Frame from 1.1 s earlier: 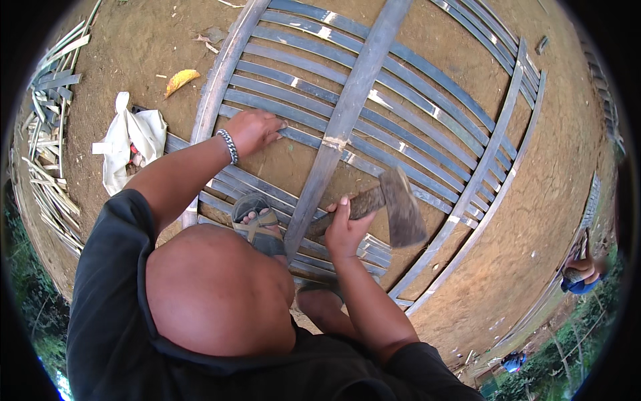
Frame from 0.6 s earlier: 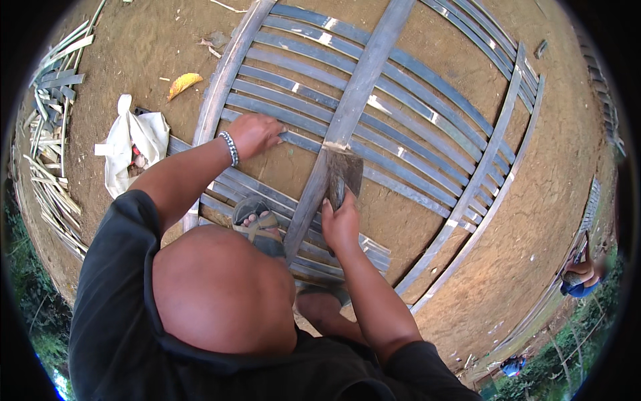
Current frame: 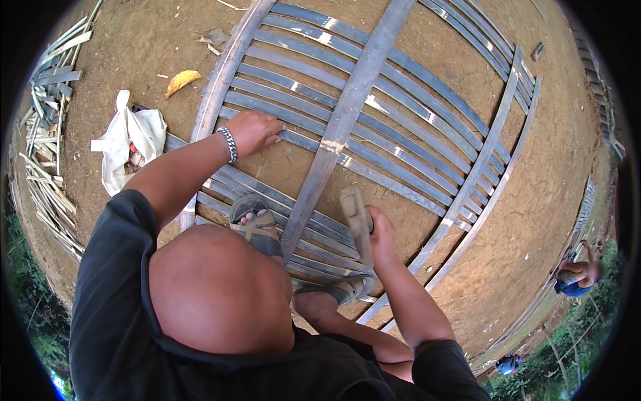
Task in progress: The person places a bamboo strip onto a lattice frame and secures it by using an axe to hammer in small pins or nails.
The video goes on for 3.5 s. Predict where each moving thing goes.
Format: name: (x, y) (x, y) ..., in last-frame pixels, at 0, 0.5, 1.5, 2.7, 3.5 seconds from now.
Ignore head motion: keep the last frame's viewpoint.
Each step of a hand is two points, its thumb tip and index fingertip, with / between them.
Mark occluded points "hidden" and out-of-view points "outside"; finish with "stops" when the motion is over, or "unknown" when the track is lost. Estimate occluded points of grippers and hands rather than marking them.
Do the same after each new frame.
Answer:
wooden-handled axe: (359, 223) (341, 232) (375, 197) (463, 323) (510, 304)
left hand: (276, 140)/(280, 128) (275, 140)/(279, 127) (278, 142)/(277, 130) (151, 167)/(152, 160) (308, 395)/(303, 391)
right hand: (355, 228)/(364, 208) (358, 216)/(352, 198) (380, 220)/(384, 209) (446, 347)/(455, 342) (503, 318)/(502, 321)

